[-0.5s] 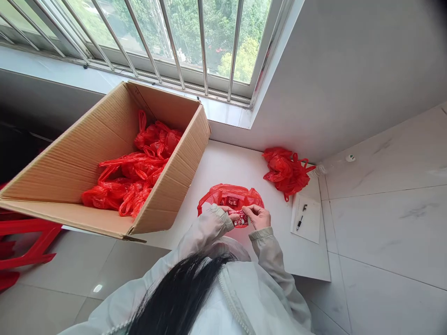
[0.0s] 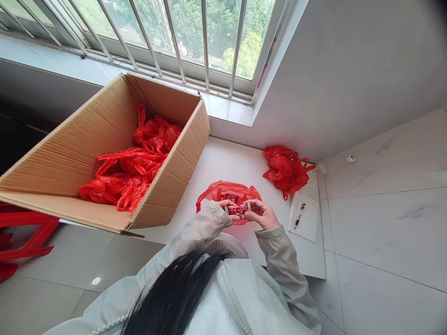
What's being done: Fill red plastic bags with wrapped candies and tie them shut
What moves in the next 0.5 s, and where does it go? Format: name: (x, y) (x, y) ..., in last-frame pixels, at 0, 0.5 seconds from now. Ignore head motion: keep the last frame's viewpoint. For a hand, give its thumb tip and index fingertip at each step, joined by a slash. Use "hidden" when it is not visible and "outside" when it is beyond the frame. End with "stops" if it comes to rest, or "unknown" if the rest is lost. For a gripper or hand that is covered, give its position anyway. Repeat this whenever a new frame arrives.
right hand: (243, 211)/(242, 206) (254, 215)/(246, 215)

